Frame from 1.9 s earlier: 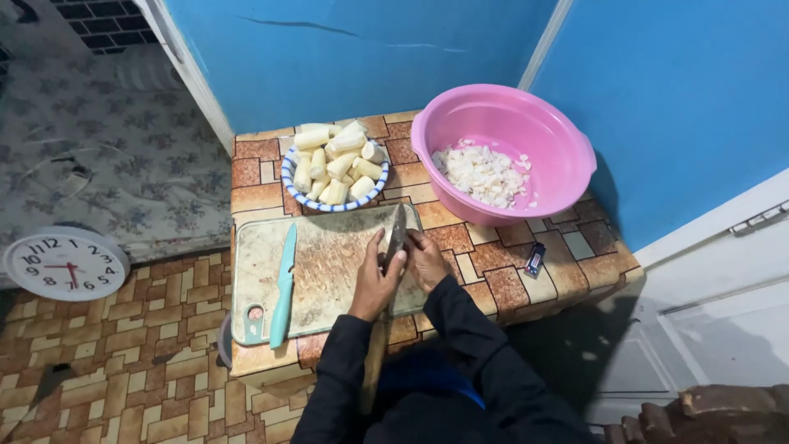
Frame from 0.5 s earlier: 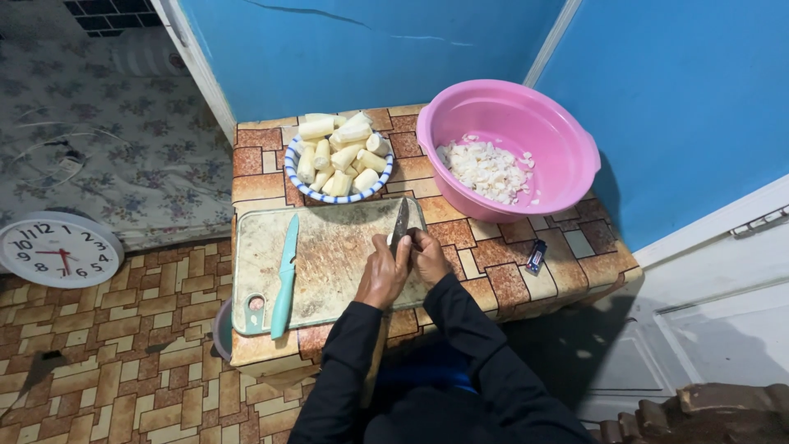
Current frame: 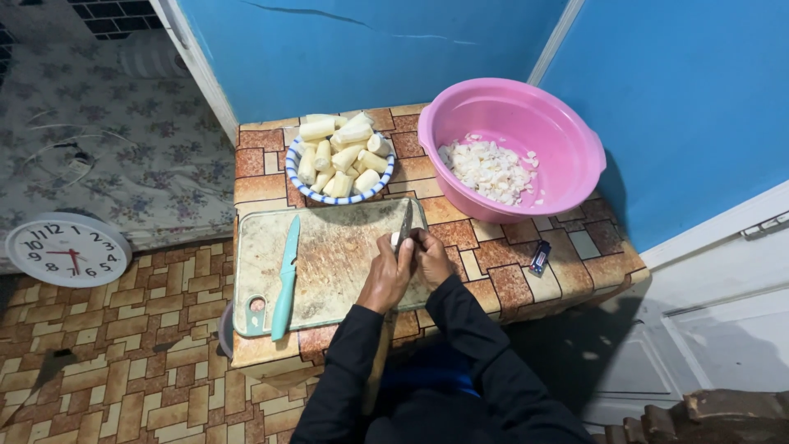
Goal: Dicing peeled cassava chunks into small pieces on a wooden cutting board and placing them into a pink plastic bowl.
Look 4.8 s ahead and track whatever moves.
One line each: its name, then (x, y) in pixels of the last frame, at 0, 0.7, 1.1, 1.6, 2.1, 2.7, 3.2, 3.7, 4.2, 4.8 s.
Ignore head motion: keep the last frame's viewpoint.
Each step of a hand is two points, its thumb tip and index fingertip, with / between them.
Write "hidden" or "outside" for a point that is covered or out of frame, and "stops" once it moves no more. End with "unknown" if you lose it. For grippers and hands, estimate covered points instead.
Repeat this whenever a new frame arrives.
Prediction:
left hand: (410, 239)/(400, 243) (402, 231)/(394, 250) (383, 232)/(393, 252) (403, 242)/(394, 236) (419, 255)/(397, 239) (419, 247)/(401, 253) (416, 244)/(402, 246) (410, 240)/(402, 248) (400, 233)/(392, 250) (400, 231)/(393, 248)

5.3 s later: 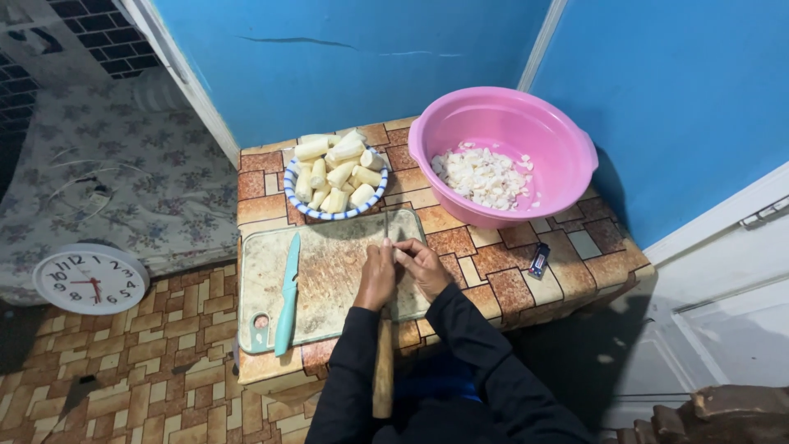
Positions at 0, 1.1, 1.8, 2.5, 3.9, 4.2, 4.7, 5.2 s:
large knife with wooden handle: (386, 316) (388, 327) (390, 327) (386, 328) (382, 325) (386, 326) (392, 331) (392, 328)
left hand: (387, 236)/(387, 255) (407, 254)/(394, 253) (402, 249)/(394, 254) (401, 250)/(395, 260) (383, 242)/(388, 258) (394, 246)/(390, 250) (413, 256)/(397, 244) (414, 253)/(396, 250)

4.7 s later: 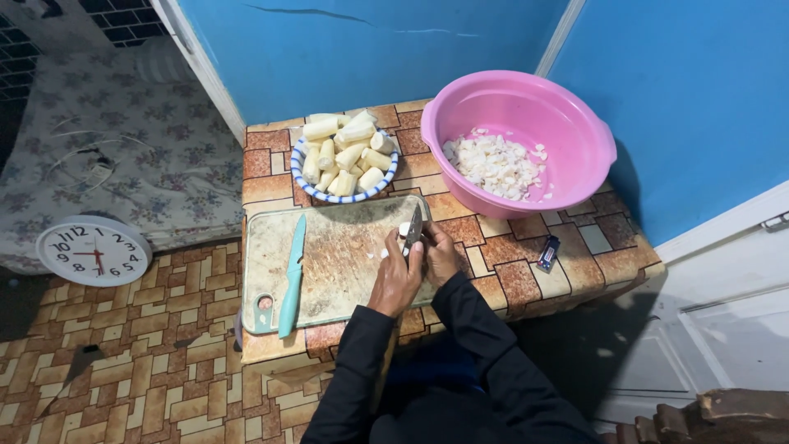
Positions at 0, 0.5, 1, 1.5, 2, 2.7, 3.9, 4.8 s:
large knife with wooden handle: (397, 318) (397, 316) (397, 311) (393, 308) (388, 302) (388, 302) (389, 303) (390, 319)
left hand: (422, 244)/(405, 231) (423, 241)/(403, 237) (416, 234)/(405, 237) (409, 231)/(399, 245) (393, 225)/(394, 239) (394, 229)/(395, 235) (390, 228)/(395, 236) (417, 243)/(404, 231)

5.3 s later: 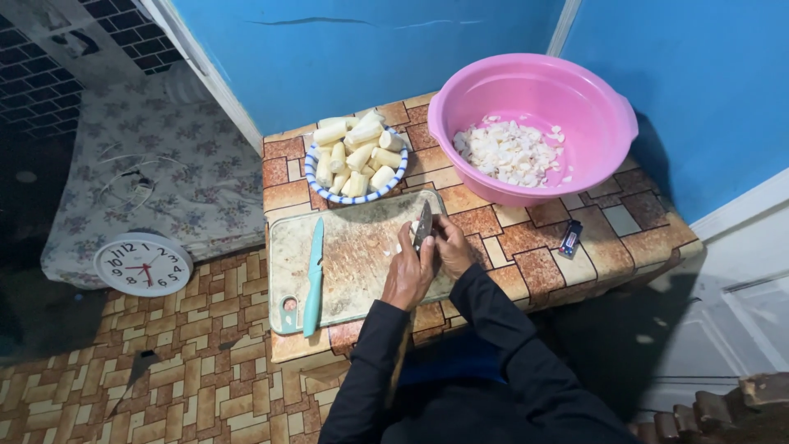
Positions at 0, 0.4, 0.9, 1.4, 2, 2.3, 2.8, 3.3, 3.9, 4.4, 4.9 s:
large knife with wooden handle: (412, 313) (410, 311) (411, 306) (403, 302) (414, 314) (412, 312) (409, 297) (406, 302) stops
left hand: (432, 239)/(415, 225) (431, 237)/(416, 227) (426, 228)/(416, 242) (403, 216)/(406, 236) (428, 239)/(410, 230) (424, 235)/(415, 242) (411, 228)/(415, 239) (404, 232)/(418, 233) (401, 234)/(416, 227) (396, 234)/(415, 226) (392, 236)/(404, 226)
right hand: (422, 226)/(420, 214) (422, 229)/(420, 224) (418, 230)/(417, 233) (408, 244)/(410, 233) (415, 240)/(419, 229) (414, 241)/(418, 230) (417, 235)/(418, 221) (418, 234)/(422, 219) (422, 230)/(424, 216) stops

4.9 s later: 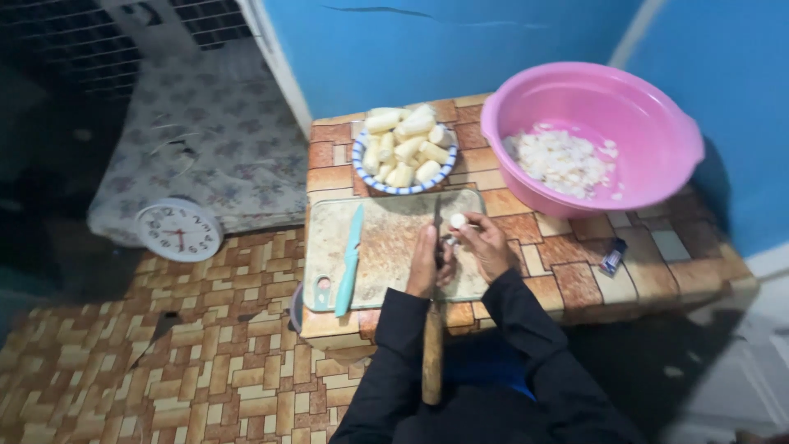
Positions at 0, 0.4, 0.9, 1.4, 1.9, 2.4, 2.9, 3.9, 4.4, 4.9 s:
left hand: (430, 230)/(442, 222) (464, 236)/(448, 221) (471, 237)/(453, 229) (466, 227)/(452, 239) (466, 232)/(450, 241) (459, 234)/(448, 242) (455, 227)/(446, 240) (474, 233)/(455, 239) (459, 219)/(450, 233) (466, 229)/(456, 225)
right hand: (462, 227)/(463, 214) (462, 227)/(460, 222) (459, 229)/(458, 225) (454, 232)/(455, 231) (458, 232)/(457, 228) (459, 237)/(462, 235) (458, 234)/(457, 229) (467, 223)/(465, 222) (460, 231)/(462, 230) (460, 232)/(463, 215)

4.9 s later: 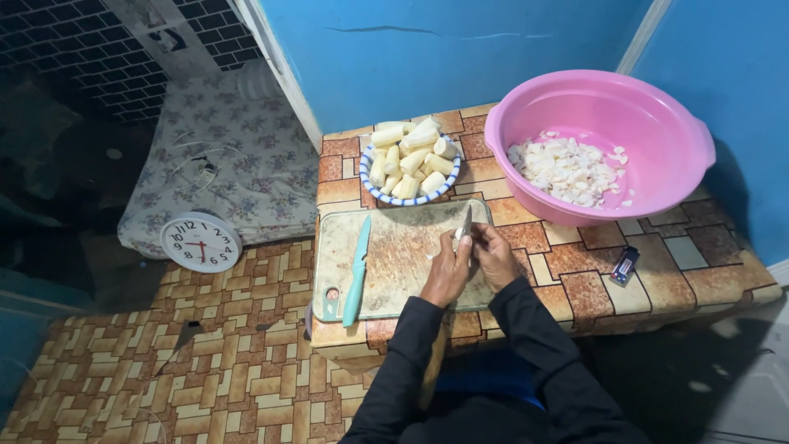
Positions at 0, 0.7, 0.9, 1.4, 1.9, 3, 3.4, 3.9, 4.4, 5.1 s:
large knife with wooden handle: (448, 311) (430, 313) (440, 316) (445, 318) (446, 313) (445, 310) (438, 307) (436, 310) (447, 320) (446, 321)
left hand: (468, 237)/(459, 234) (441, 237)/(445, 230) (465, 243)/(458, 230) (477, 249)/(461, 231) (473, 240)/(459, 246) (470, 238)/(457, 246) (451, 223)/(449, 245) (443, 231)/(450, 233) (476, 252)/(461, 233) (478, 253)/(462, 233)
right hand: (465, 241)/(468, 224) (468, 235)/(467, 220) (470, 236)/(468, 226) (458, 245)/(462, 231) (454, 253)/(460, 241) (452, 251)/(457, 241) (454, 249)/(457, 232) (469, 236)/(471, 224) (468, 234)/(466, 231) (467, 235)/(467, 229)

